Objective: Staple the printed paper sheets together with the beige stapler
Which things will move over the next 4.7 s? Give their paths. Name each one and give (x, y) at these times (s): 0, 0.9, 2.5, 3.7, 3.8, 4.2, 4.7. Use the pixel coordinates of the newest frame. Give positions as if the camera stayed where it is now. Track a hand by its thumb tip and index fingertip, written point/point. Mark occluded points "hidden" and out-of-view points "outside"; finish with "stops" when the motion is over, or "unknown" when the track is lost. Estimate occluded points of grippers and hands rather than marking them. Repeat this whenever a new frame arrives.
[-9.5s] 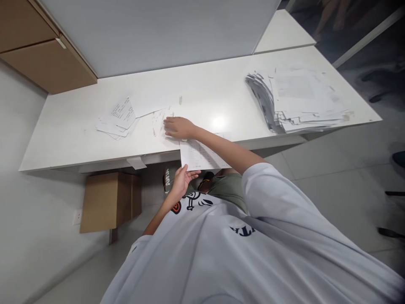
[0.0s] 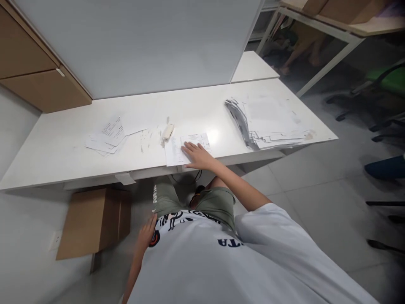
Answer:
white printed paper sheets: (186, 149) (272, 117) (267, 117) stops
paper sheets with oval stamp: (135, 123) (135, 123) (137, 127) (191, 163) (192, 167) (177, 161) (187, 157)
left hand: (155, 227)/(163, 211) (131, 143)/(125, 138) (131, 150)/(126, 144) (194, 181)/(195, 166) (194, 182)/(196, 167) (178, 175)/(180, 160) (179, 163)/(183, 148)
right hand: (187, 163)/(182, 146) (259, 110)/(271, 109) (137, 136)/(142, 132) unknown

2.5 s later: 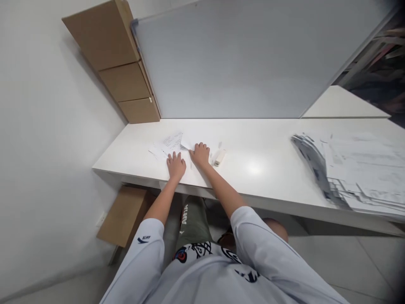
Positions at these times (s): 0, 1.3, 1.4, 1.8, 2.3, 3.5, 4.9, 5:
beige stapler: (219, 157) (219, 157) (219, 157) (219, 157) (219, 157) hidden (228, 154) (227, 153)
paper sheets with oval stamp: (193, 141) (244, 190) (244, 195) (227, 183) (239, 182) (236, 173) (249, 182) (256, 184)
left hand: (182, 159)/(179, 153) (241, 211)/(247, 196) (240, 212)/(247, 197) (222, 198)/(228, 183) (227, 186)/(235, 172) (222, 158)/(217, 147) (225, 160)/(227, 147) (225, 159)/(225, 146)

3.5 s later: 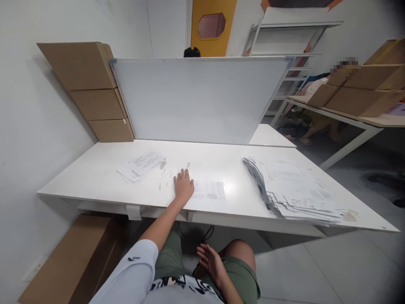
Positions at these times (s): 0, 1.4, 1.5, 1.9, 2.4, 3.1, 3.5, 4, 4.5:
beige stapler: hidden (197, 177) (196, 176) (190, 173) (191, 171) (191, 169) (190, 174) stops
paper sheets with oval stamp: (204, 194) (214, 202) (220, 204) (349, 198) (292, 176) (294, 180) stops
paper sheets with lines of text: (144, 163) (144, 163) (144, 163) (144, 163) (144, 163) (144, 163) (144, 163) (149, 163) (167, 196)
left hand: (192, 180)/(187, 170) (195, 182)/(196, 170) (194, 181)/(194, 169) (190, 179)/(190, 168) (190, 179)/(190, 168) (190, 178)/(190, 168) (191, 177)/(187, 166) (145, 172)/(145, 175) (155, 206)/(157, 208)
right hand: (208, 245)/(202, 245) (213, 210)/(209, 214) (219, 212)/(217, 215) (304, 203)/(312, 199) (295, 182)/(287, 179) (264, 178)/(261, 174) unknown

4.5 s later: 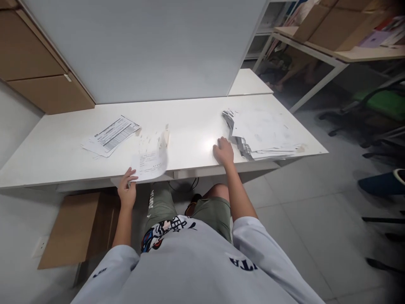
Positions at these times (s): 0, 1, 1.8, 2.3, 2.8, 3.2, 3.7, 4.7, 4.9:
paper sheets with lines of text: (144, 165) (184, 161) (184, 161) (182, 159) (182, 154) (180, 154) (180, 154) (219, 157) (325, 137)
left hand: (134, 177)/(137, 179) (162, 174)/(168, 173) (162, 174)/(168, 173) (161, 174)/(168, 170) (161, 159)/(169, 149) (168, 130)/(171, 128) (166, 133)/(169, 130) stops
right hand: (215, 146)/(217, 140) (216, 145)/(216, 139) (216, 145)/(217, 139) (216, 145)/(216, 139) (215, 145)/(215, 139) (215, 145)/(215, 140) (213, 145)/(214, 140) (228, 167)/(224, 148) (300, 140)/(310, 117)

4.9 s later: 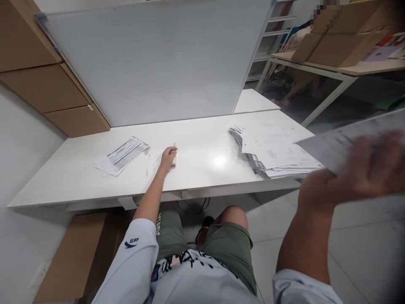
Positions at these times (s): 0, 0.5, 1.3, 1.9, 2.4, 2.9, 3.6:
paper sheets with lines of text: (358, 152) (271, 142) (275, 144) stops
printed form with dark table lines: (127, 153) (127, 153) (127, 153) (127, 159) (131, 160) (158, 166) (204, 177)
left hand: (174, 152)/(177, 149) (175, 152)/(177, 150) (178, 154)/(180, 152) (184, 159)/(183, 155) (185, 158)/(184, 155) (182, 157)/(183, 154) (180, 152)/(182, 149)
right hand: (325, 156)/(333, 130) (261, 140)/(269, 144) (241, 149)/(244, 143) (126, 171)/(130, 159) (139, 164)/(140, 167) unknown

